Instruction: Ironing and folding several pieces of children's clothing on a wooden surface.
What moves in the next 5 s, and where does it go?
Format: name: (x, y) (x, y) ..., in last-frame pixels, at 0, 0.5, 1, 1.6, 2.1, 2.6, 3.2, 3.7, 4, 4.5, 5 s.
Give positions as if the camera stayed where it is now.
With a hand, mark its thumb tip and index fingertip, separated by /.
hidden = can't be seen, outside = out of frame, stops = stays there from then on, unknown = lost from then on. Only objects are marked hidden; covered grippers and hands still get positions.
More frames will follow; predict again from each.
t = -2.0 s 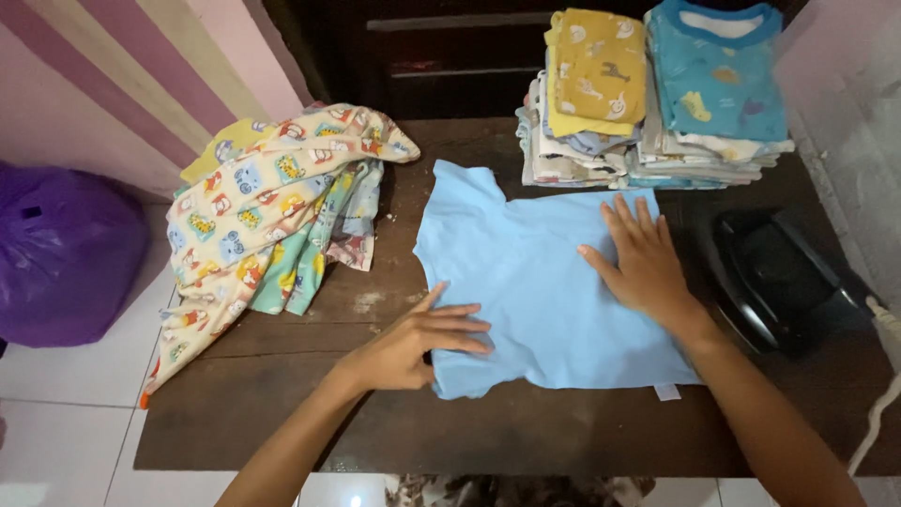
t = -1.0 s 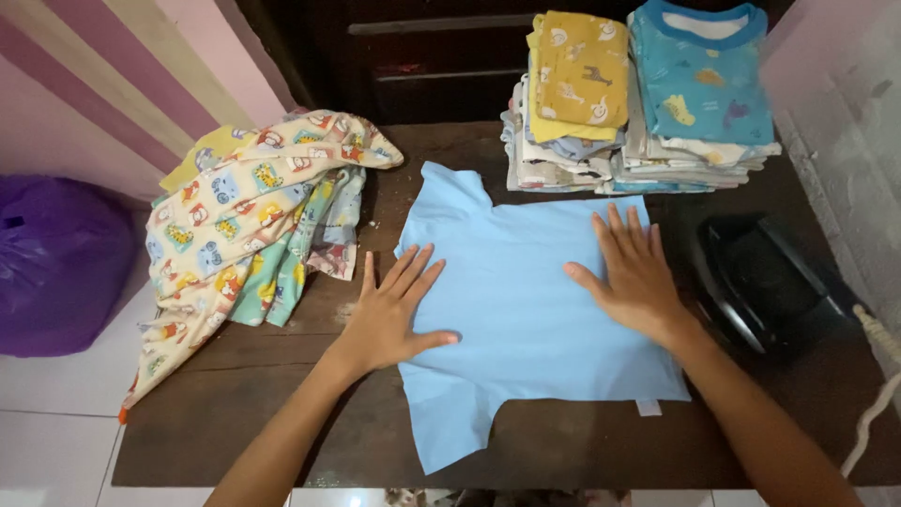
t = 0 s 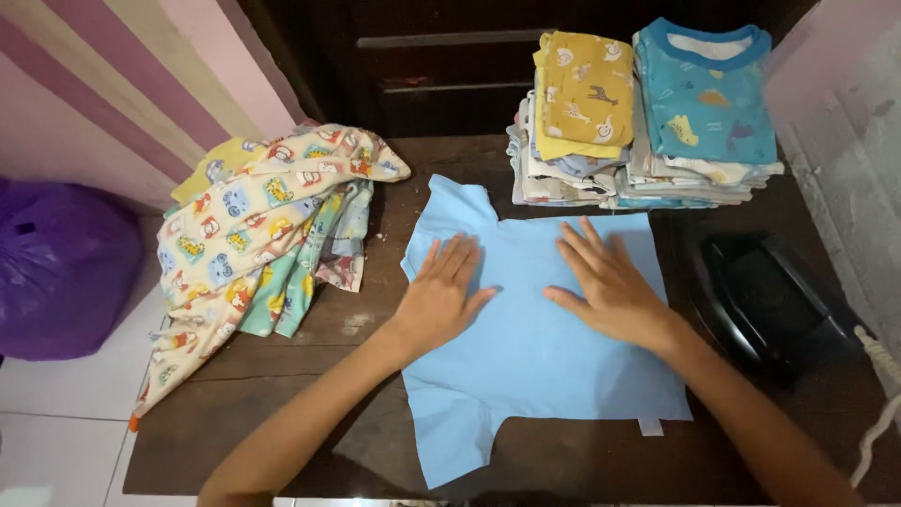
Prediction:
black corded clothes iron: (763, 304) (763, 304) (694, 271) (577, 258) (593, 258) (486, 254) (586, 257) (563, 307) (561, 253) (514, 321) (515, 263)
left hand: (495, 294)/(475, 249) (443, 268)/(420, 228) (429, 269)/(417, 232) (423, 268)/(412, 231) (411, 263)/(403, 227) (407, 262)/(398, 226) (404, 269)/(408, 233) stops
right hand: (547, 303)/(562, 242) (739, 249)/(793, 253) (713, 253)/(761, 281) (550, 235)/(591, 221) (571, 226)/(614, 216) (452, 230)/(495, 218) (567, 214)/(612, 213) (546, 300)/(587, 283) (542, 213)/(586, 210) (491, 337)/(530, 308) (491, 233)/(537, 230)

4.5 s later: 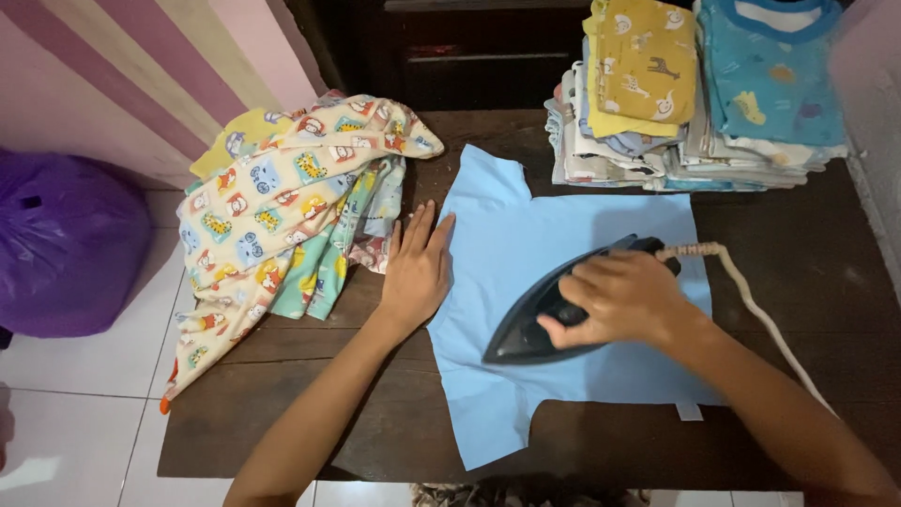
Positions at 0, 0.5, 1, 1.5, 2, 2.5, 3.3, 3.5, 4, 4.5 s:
black corded clothes iron: (574, 307) (578, 246) (525, 242) (617, 250) (614, 325) (603, 348) (527, 331) (525, 329) (583, 286) (556, 326)
right hand: (544, 322)/(583, 293) (543, 214)/(592, 211) (482, 205)/(533, 206) (588, 210)/(634, 206) (587, 320)/(634, 305) (580, 344)/(620, 327) (487, 334)/(537, 314) (487, 335)/(535, 313) (556, 265)/(594, 253) (521, 339)/(563, 314)

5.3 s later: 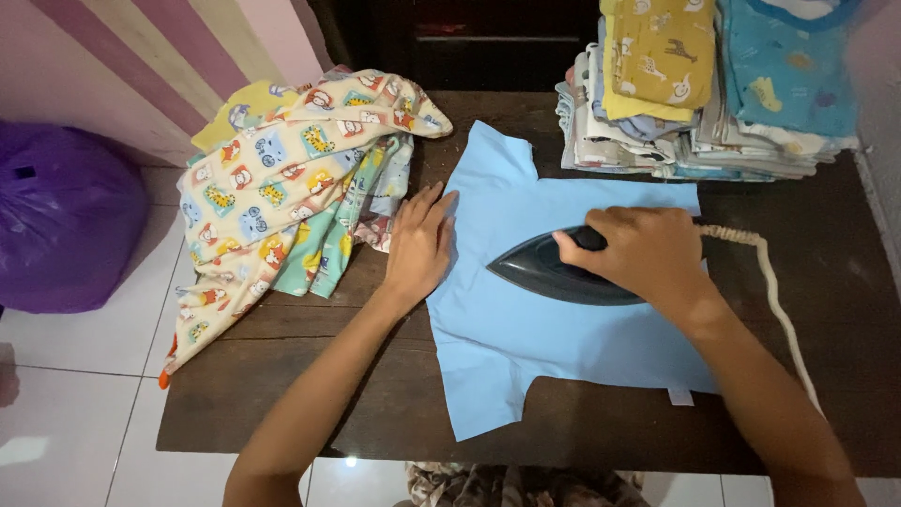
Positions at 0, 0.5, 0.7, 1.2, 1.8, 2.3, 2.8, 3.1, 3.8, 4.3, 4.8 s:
black corded clothes iron: (584, 265) (536, 223) (539, 223) (654, 245) (710, 263) (606, 286) (668, 250) (726, 262) (606, 284) (553, 233) (577, 228)
left hand: (448, 220)/(450, 192) (473, 234)/(437, 180) (468, 230)/(443, 181) (460, 226)/(452, 195) (460, 226)/(453, 194) (456, 227)/(451, 194) (453, 226)/(450, 194) (454, 225)/(450, 193) (454, 224)/(446, 189) (453, 224)/(436, 181) (451, 225)/(447, 198)
right hand: (553, 242)/(605, 232) (495, 179)/(545, 185) (497, 176)/(550, 183) (634, 192)/(673, 220) (694, 209)/(745, 242) (577, 264)/(629, 265) (645, 195)/(695, 226) (728, 202)/(776, 247) (577, 254)/(630, 251) (515, 199)/(568, 192) (548, 196)/(599, 191)

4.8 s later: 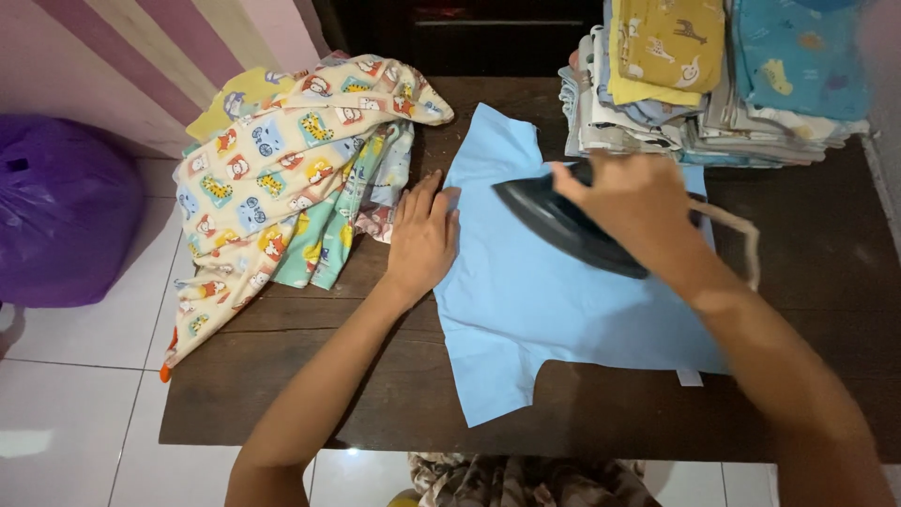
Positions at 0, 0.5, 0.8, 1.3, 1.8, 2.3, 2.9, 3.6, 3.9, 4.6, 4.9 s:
black corded clothes iron: (584, 218) (637, 245) (600, 290) (609, 231) (545, 297) (625, 287) (662, 298) (658, 324) (652, 288) (742, 261) (787, 267)
left hand: (455, 215)/(451, 188) (456, 215)/(454, 186) (455, 215)/(453, 187) (457, 215)/(453, 187) (456, 216)/(454, 187) (455, 214)/(454, 187) (454, 215)/(454, 188) (516, 398)/(525, 301) (516, 399)/(520, 297) (511, 392)/(526, 311) (421, 385)/(502, 370)
right hand: (556, 186)/(607, 180) (610, 209)/(649, 204) (576, 286)/(614, 267) (580, 198)/(623, 191) (504, 300)/(557, 282) (602, 258)/(651, 254) (640, 271)/(695, 272) (636, 327)/(681, 304) (621, 260)/(671, 257) (735, 204)/(782, 238) (798, 212)/(840, 253)

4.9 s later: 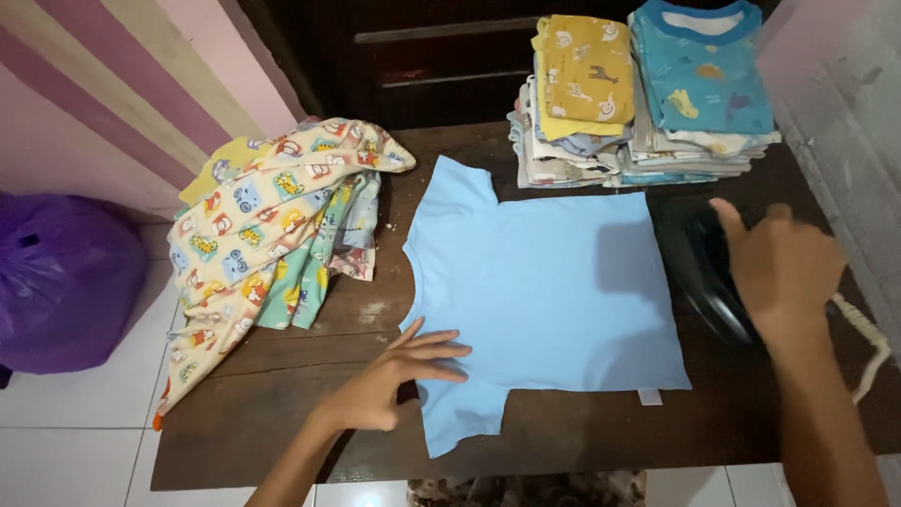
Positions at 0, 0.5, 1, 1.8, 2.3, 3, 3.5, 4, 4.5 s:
light blue Mickey Mouse T-shirt: (535, 293) (539, 291) (537, 294) (532, 271) (529, 290) (533, 285) (528, 307) (526, 305) (562, 301)
black corded clothes iron: (725, 270) (755, 271) stops
left hand: (390, 409)/(463, 389) (433, 388)/(448, 385) (436, 399)/(442, 392) (423, 334)/(392, 272) (414, 302)/(393, 270) (453, 196)/(449, 188) (436, 302)/(450, 288) (460, 341)/(473, 317) (456, 330)/(469, 289)
right hand: (726, 219)/(771, 253) (582, 363)/(596, 325) (659, 383)/(627, 358) (654, 306)/(670, 272) (655, 303)/(676, 273) (626, 236)/(627, 222) (644, 284)/(640, 274) (638, 285)/(676, 290) (661, 264)/(683, 256)

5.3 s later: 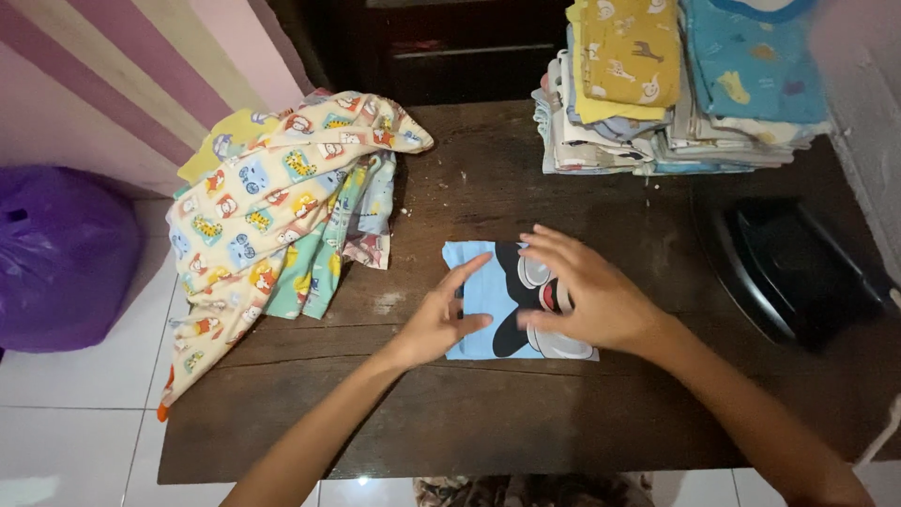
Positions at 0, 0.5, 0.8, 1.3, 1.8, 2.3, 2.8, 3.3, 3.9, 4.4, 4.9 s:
light blue Mickey Mouse T-shirt: (518, 300) (518, 300) (522, 302) (552, 257) (558, 244) (552, 247) (557, 282) (555, 288) (545, 283) stops
left hand: (492, 322)/(490, 257) (485, 333)/(475, 270) (507, 323)/(495, 271) (513, 213)/(580, 241) (506, 179)/(544, 189) (589, 273)/(593, 215) (579, 401)/(615, 333) (539, 421)/(565, 337) (541, 432)/(560, 334) (544, 435)/(562, 334) (549, 437)/(565, 333)
right hand: (523, 314)/(525, 253) (578, 258)/(597, 228) (575, 273)/(594, 267) (576, 324)/(596, 321) (516, 379)/(528, 349) (700, 218)/(728, 208) (763, 210)/(824, 223) (507, 218)/(532, 212) (493, 208)/(500, 205) (527, 268)/(547, 213) (748, 187)/(798, 169)

